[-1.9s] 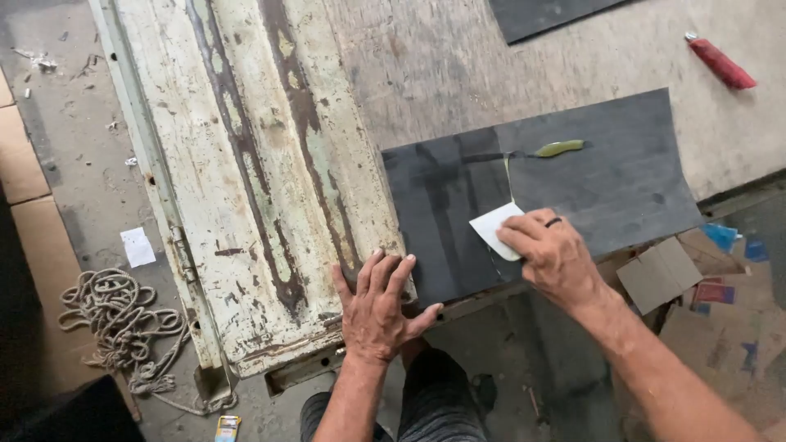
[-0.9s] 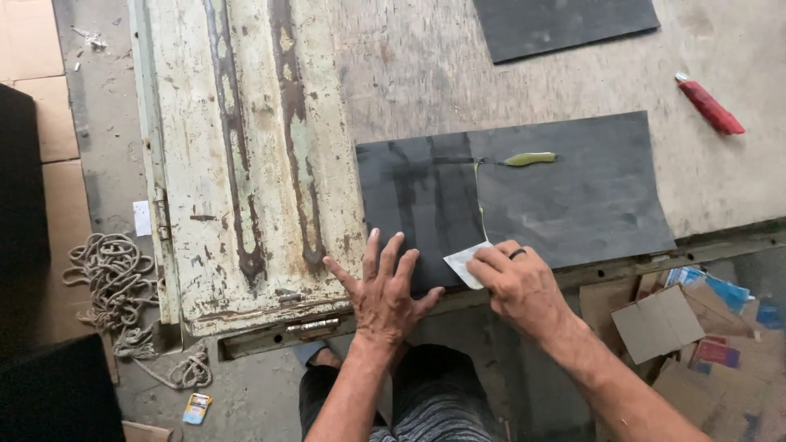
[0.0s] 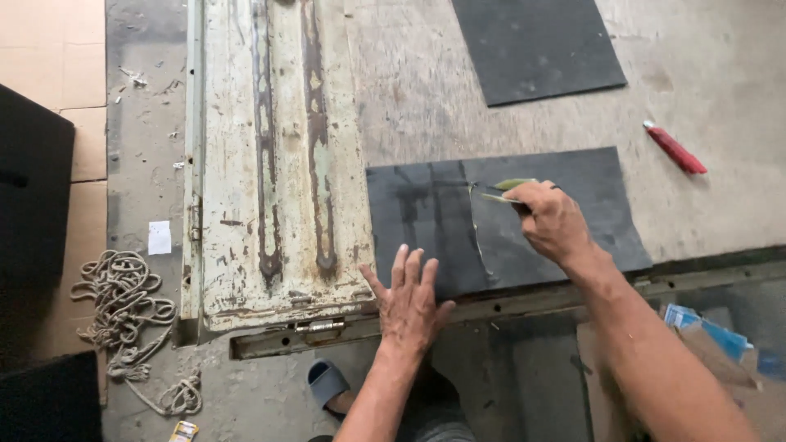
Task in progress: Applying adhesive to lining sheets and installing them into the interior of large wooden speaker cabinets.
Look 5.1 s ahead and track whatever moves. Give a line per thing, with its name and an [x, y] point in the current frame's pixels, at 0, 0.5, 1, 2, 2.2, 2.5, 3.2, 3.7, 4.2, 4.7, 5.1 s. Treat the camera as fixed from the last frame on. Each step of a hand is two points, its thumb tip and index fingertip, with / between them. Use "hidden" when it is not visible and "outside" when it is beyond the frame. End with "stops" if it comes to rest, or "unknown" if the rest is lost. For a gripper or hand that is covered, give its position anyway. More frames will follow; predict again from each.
flat adhesive scraper: [501, 198] [474, 160] [475, 161] [492, 268] [506, 293] [520, 197] [506, 179] [496, 162] [520, 242] [521, 270] [561, 236]
left hand: [449, 308]/[433, 264] [462, 300]/[455, 262] [465, 299]/[456, 260] [463, 295]/[455, 262] [465, 296]/[454, 262] [468, 297]/[453, 262] [470, 299]/[454, 263] [470, 295]/[454, 261] [466, 295]/[454, 262] [490, 293]/[486, 272] [502, 291]/[494, 260]
right hand: [516, 203]/[508, 201] [506, 160]/[488, 164] [505, 163]/[484, 161] [515, 277]/[503, 275] [526, 303]/[514, 303] [538, 202]/[527, 204] [539, 184]/[515, 184] [520, 171]/[510, 171] [544, 253]/[528, 251] [546, 280]/[531, 277] [583, 243]/[569, 245]

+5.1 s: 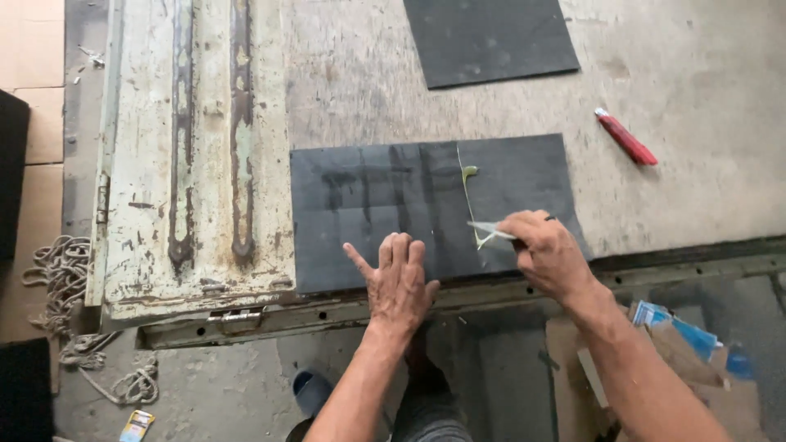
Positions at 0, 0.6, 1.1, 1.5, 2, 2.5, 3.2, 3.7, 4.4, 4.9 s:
flat adhesive scraper: [493, 230] [466, 145] [478, 178] [460, 149] [485, 233] [497, 280] [496, 146] [499, 145] [505, 170] [509, 222]
left hand: [433, 286]/[422, 254] [451, 286]/[452, 250] [449, 283]/[450, 249] [455, 284]/[451, 251] [454, 284]/[451, 249] [453, 284]/[450, 250] [460, 285]/[449, 249] stops
right hand: [514, 237]/[500, 238] [497, 149]/[477, 151] [505, 184]/[484, 181] [484, 155]/[473, 158] [513, 243]/[494, 240] [522, 292]/[500, 288] [525, 154]/[509, 154] [524, 148]/[502, 145] [537, 178]/[518, 177] [538, 233]/[519, 229]

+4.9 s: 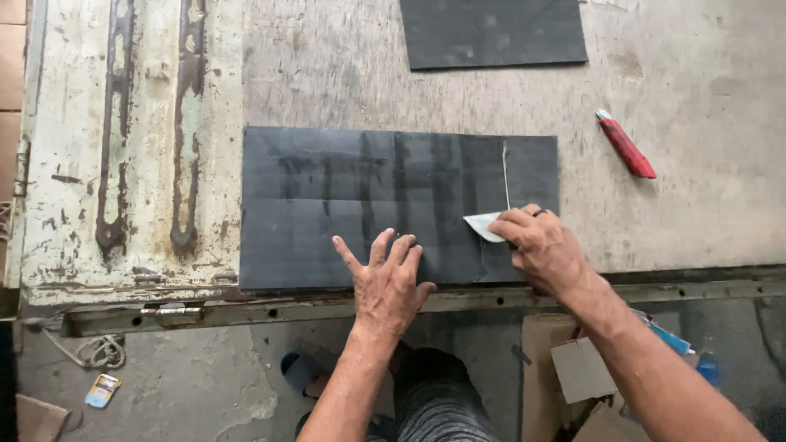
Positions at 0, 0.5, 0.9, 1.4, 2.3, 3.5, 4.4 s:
flat adhesive scraper: [486, 226] [489, 266] [517, 271] [524, 139] [513, 149] [518, 261] [537, 133]
left hand: [424, 287]/[418, 250] [432, 285]/[427, 248] [432, 286]/[425, 254] [443, 285]/[453, 247] [444, 286]/[453, 247] [446, 286]/[450, 246] [476, 288]/[476, 247]
right hand: [516, 242]/[496, 236] [518, 284]/[496, 276] [559, 286]/[528, 273] [559, 154]/[529, 144] [551, 157]/[523, 152] [546, 277]/[530, 271] [554, 133]/[552, 142]

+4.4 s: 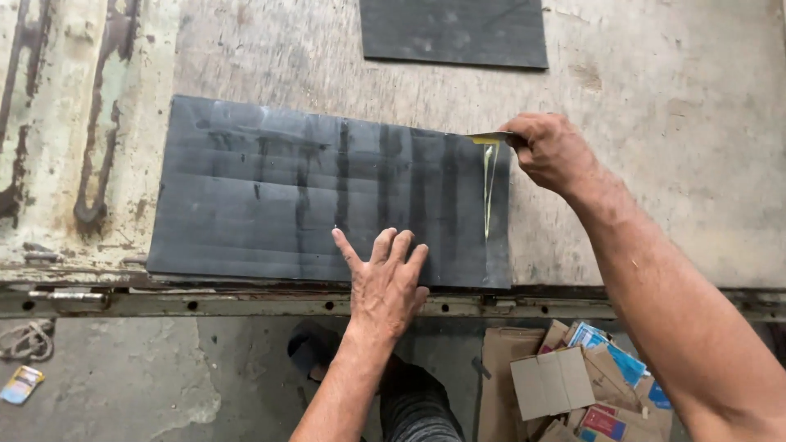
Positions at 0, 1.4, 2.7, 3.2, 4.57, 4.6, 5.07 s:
flat adhesive scraper: [491, 136] [497, 146] [498, 210] [494, 245] [492, 176] [489, 180] [471, 183]
right hand: [508, 137]/[506, 147] [518, 144]/[511, 147] [522, 215]/[524, 221] [521, 251]/[515, 264] [513, 202]/[514, 205] [515, 201]/[514, 205] [493, 188]/[476, 185]

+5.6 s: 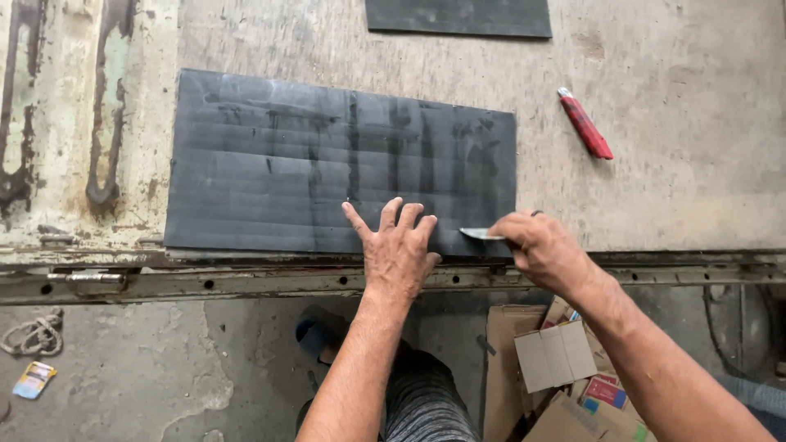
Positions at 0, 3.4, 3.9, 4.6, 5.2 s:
flat adhesive scraper: [483, 233] [629, 269] [415, 111] [355, 52] [353, 52]
square black lining sheet: [458, 16] [473, 120] [442, 148] stops
left hand: [429, 260]/[430, 224] [351, 176]/[351, 178] [386, 266]/[362, 214] [385, 262]/[366, 211] [389, 262]/[368, 212]
right hand: [508, 238]/[486, 240] [684, 275]/[690, 266] [438, 119]/[428, 110] [385, 54]/[369, 60] [382, 52]/[373, 61]

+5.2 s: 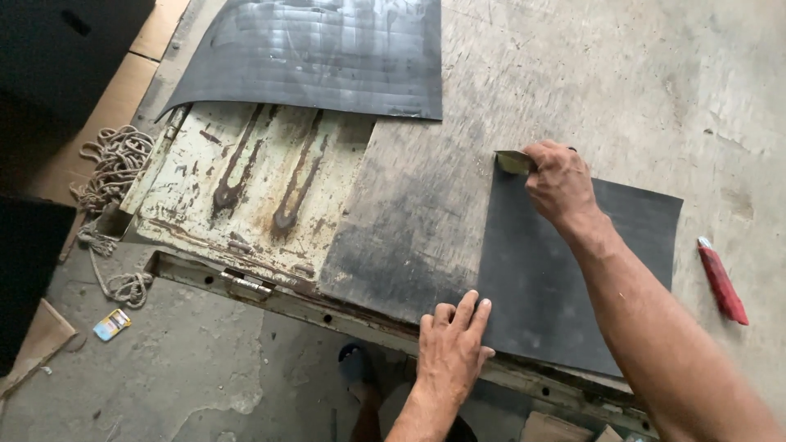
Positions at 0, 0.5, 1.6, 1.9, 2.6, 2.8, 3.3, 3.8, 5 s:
flat adhesive scraper: [515, 161] [509, 186] [509, 222] [512, 218] [502, 252] [506, 247] [500, 255] [492, 290] [568, 195]
left hand: [488, 354]/[486, 303] [487, 353]/[480, 303] [486, 352]/[477, 304] [485, 352]/[476, 304] [477, 350]/[472, 304] [477, 350]/[472, 304] [476, 348]/[471, 303] [470, 347]/[458, 295] [467, 351]/[470, 304]
right hand: [542, 168]/[530, 173] [536, 188]/[516, 189] [536, 224]/[522, 228] [537, 223]/[524, 224] [522, 255]/[513, 261] [532, 253]/[519, 256] [524, 262]/[512, 265] [516, 300]/[508, 305] [587, 196]/[571, 202]

